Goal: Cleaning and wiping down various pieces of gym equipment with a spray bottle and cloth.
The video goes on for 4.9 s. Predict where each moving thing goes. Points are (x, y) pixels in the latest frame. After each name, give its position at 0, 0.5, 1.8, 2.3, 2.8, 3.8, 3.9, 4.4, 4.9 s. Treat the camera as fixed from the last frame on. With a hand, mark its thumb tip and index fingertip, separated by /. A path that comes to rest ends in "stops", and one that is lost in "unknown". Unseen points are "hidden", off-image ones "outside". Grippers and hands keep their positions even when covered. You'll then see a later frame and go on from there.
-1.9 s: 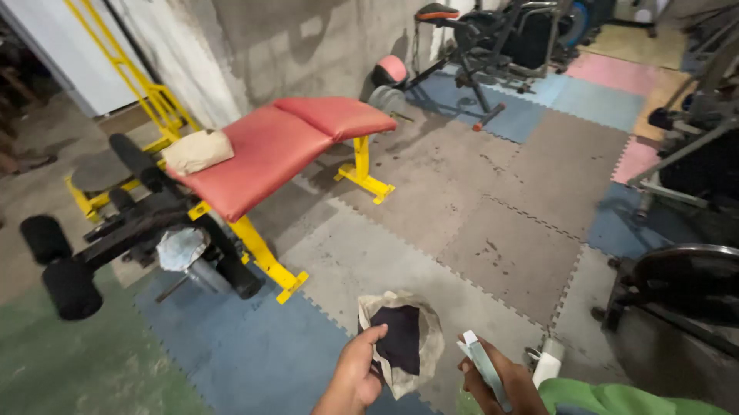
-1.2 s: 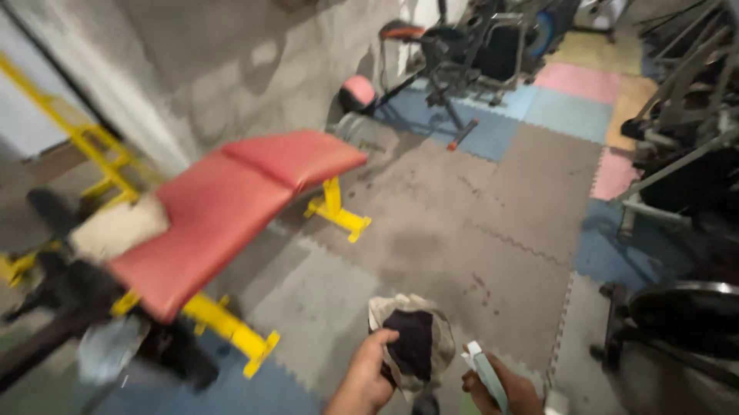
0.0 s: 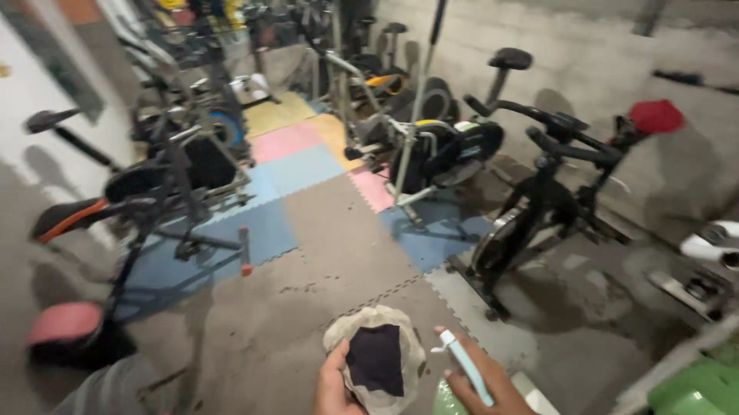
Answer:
beige and dark purple cloth: (376, 359) (435, 289) (542, 129) (540, 174) (538, 150) (536, 177) (538, 178) (549, 197) (557, 157)
green spray bottle: (462, 375) (509, 315) (560, 202) (556, 224) (564, 193) (576, 194) (583, 192) (560, 169) (568, 192)
left hand: (346, 344)/(367, 334) (414, 279)/(436, 273) (546, 160)/(549, 130) (560, 161)/(553, 166) (543, 131)/(548, 148) (556, 162)/(554, 168) (558, 162)/(554, 169) (570, 180)/(564, 186) (557, 147)/(559, 150)
right hand: (450, 374)/(436, 336) (494, 308)/(492, 288) (553, 203)/(558, 183) (562, 212)/(547, 215) (555, 194)/(556, 186) (567, 191)/(584, 180) (571, 184)/(586, 178) (543, 165)/(580, 157) (558, 190)/(560, 189)

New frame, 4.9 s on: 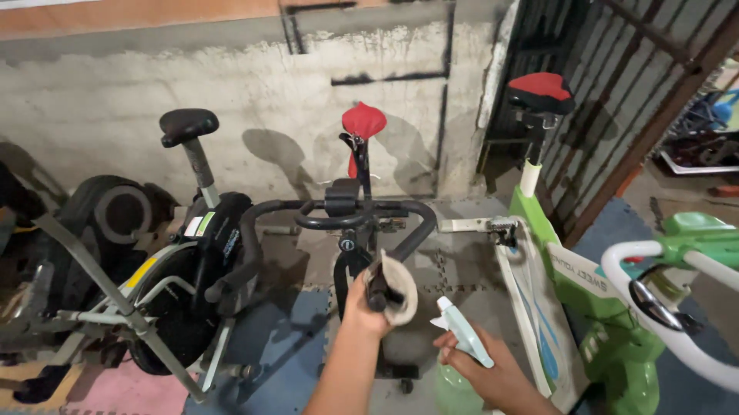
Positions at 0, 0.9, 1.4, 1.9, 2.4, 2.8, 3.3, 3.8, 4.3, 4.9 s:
beige and dark purple cloth: (393, 289) (348, 321) (357, 266) (408, 312) (413, 264) (424, 262) (439, 240) (412, 234) (421, 236) (456, 235)
green spray bottle: (462, 348) (477, 347) (470, 357) (485, 360) (491, 326) (486, 311) (487, 303) (501, 302) (511, 304) (519, 302)
left hand: (379, 274)/(388, 281) (405, 290)/(395, 291) (333, 237)/(354, 244) (400, 290)/(392, 258) (402, 294)/(402, 289) (408, 276)/(400, 256) (435, 255)/(422, 244) (431, 229)/(421, 213) (442, 275)/(445, 246) (466, 218)/(443, 224)
right hand: (451, 355)/(445, 343) (466, 358)/(457, 314) (459, 363)/(453, 327) (473, 376)/(468, 332) (478, 335)/(475, 300) (474, 319)/(472, 288) (479, 310)/(472, 285) (492, 310)/(489, 293) (501, 310)/(497, 285) (510, 313)/(502, 288)

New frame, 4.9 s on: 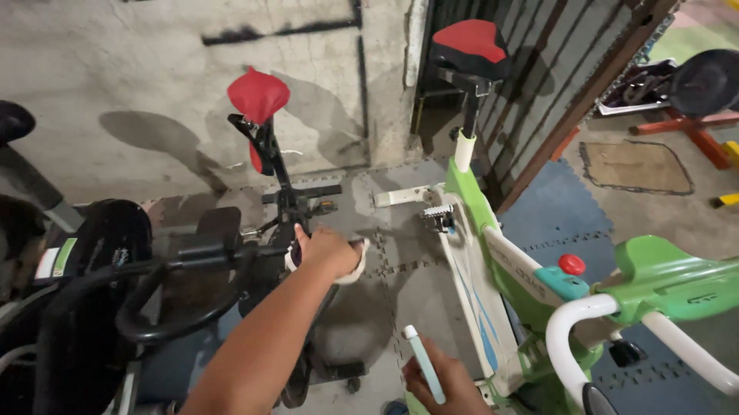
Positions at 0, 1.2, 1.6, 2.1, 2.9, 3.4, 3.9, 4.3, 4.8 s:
beige and dark purple cloth: (353, 263) (247, 391) (227, 375) (273, 370) (275, 268) (283, 297) (251, 390) outside outside
green spray bottle: (424, 368) outside outside outside (381, 400) outside outside outside outside
left hand: (363, 241)/(338, 246) (230, 411)/(262, 354) (216, 363)/(240, 374) (266, 353)/(277, 357) (318, 270)/(305, 242) (287, 351)/(318, 306) (249, 361)/(262, 372) outside outside
right hand: (414, 385)/(404, 348) outside outside outside/(346, 407) outside/(363, 382) outside/(339, 399) outside outside outside

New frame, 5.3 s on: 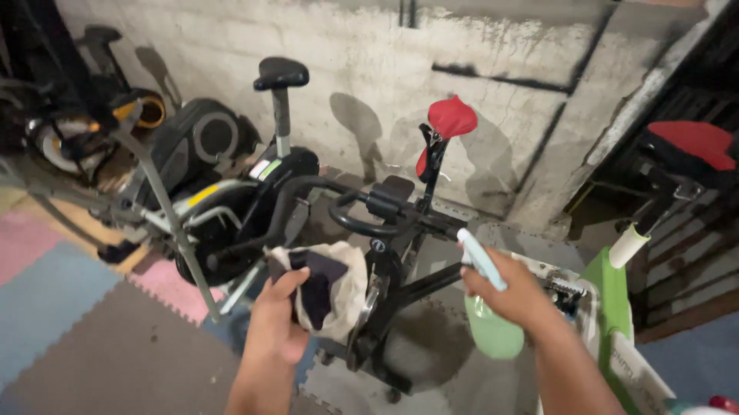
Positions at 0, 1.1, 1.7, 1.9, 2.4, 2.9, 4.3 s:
beige and dark purple cloth: (322, 287) (300, 262) (318, 229) (330, 231) (324, 195) (356, 163) (362, 191)
green spray bottle: (491, 305) (473, 271) (456, 186) (460, 174) (447, 185) (440, 207) (468, 191)
left hand: (296, 274)/(302, 266) (291, 252)/(298, 236) (304, 221)/(313, 217) (313, 223)/(318, 221) (313, 188)/(311, 180) (362, 177)/(351, 166) (397, 196)/(380, 181)
right hand: (469, 277)/(460, 249) (454, 250)/(446, 231) (440, 178)/(430, 155) (449, 166)/(441, 158) (446, 192)/(429, 176) (443, 213)/(428, 203) (465, 197)/(450, 189)

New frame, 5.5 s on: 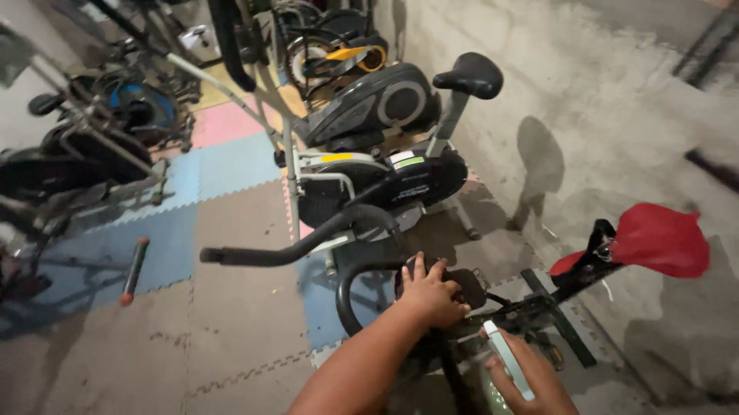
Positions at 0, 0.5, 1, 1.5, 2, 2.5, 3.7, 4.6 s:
beige and dark purple cloth: (416, 273) (411, 285) (416, 298) (412, 304) (410, 284) (460, 318) (493, 315) (416, 280)
green spray bottle: (507, 365) (538, 353) (549, 359) (540, 361) (549, 365) (561, 364) (569, 361) (562, 373)
left hand: (465, 309)/(455, 288) (452, 286)/(436, 250) (449, 312)/(440, 284) (451, 306)/(436, 282) (443, 288)/(425, 269) (495, 330)/(477, 307) (503, 319)/(486, 311) (432, 282)/(409, 296)
right hand: (496, 368)/(485, 337) (531, 365)/(514, 330) (546, 373)/(518, 344) (541, 375)/(512, 344) (547, 379)/(522, 347) (558, 380)/(536, 348) (565, 374)/(540, 345) (557, 386)/(527, 357)

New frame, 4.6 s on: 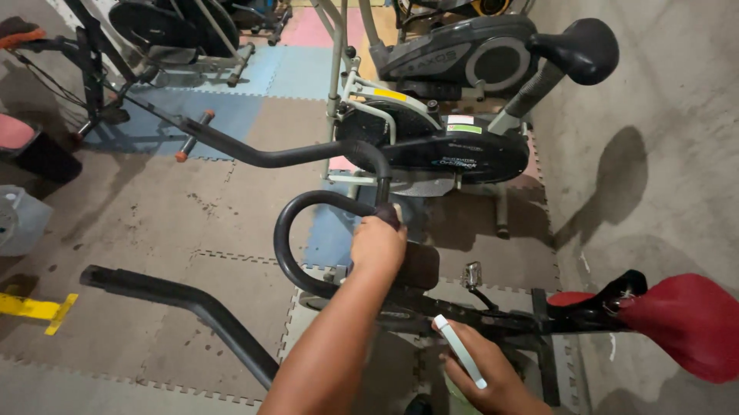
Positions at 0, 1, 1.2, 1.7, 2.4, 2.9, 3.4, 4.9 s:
beige and dark purple cloth: (387, 218) (386, 251) (308, 228) (298, 223) (280, 211) (323, 257) (301, 235) (362, 188)
green spray bottle: (460, 356) (452, 355) (448, 348) (416, 353) (408, 356) (410, 353) (418, 350) (480, 379)
left hand: (401, 227)/(374, 229) (367, 271)/(369, 253) (328, 258)/(299, 232) (318, 248)/(286, 215) (294, 218)/(271, 215) (358, 284)/(337, 249) (331, 254)/(301, 224) (370, 196)/(348, 194)
right hand: (447, 364)/(437, 327) (443, 363)/(431, 329) (437, 356)/(424, 323) (407, 363)/(394, 324) (399, 366)/(383, 331) (401, 365)/(385, 328) (409, 359)/(396, 324) (462, 384)/(457, 342)

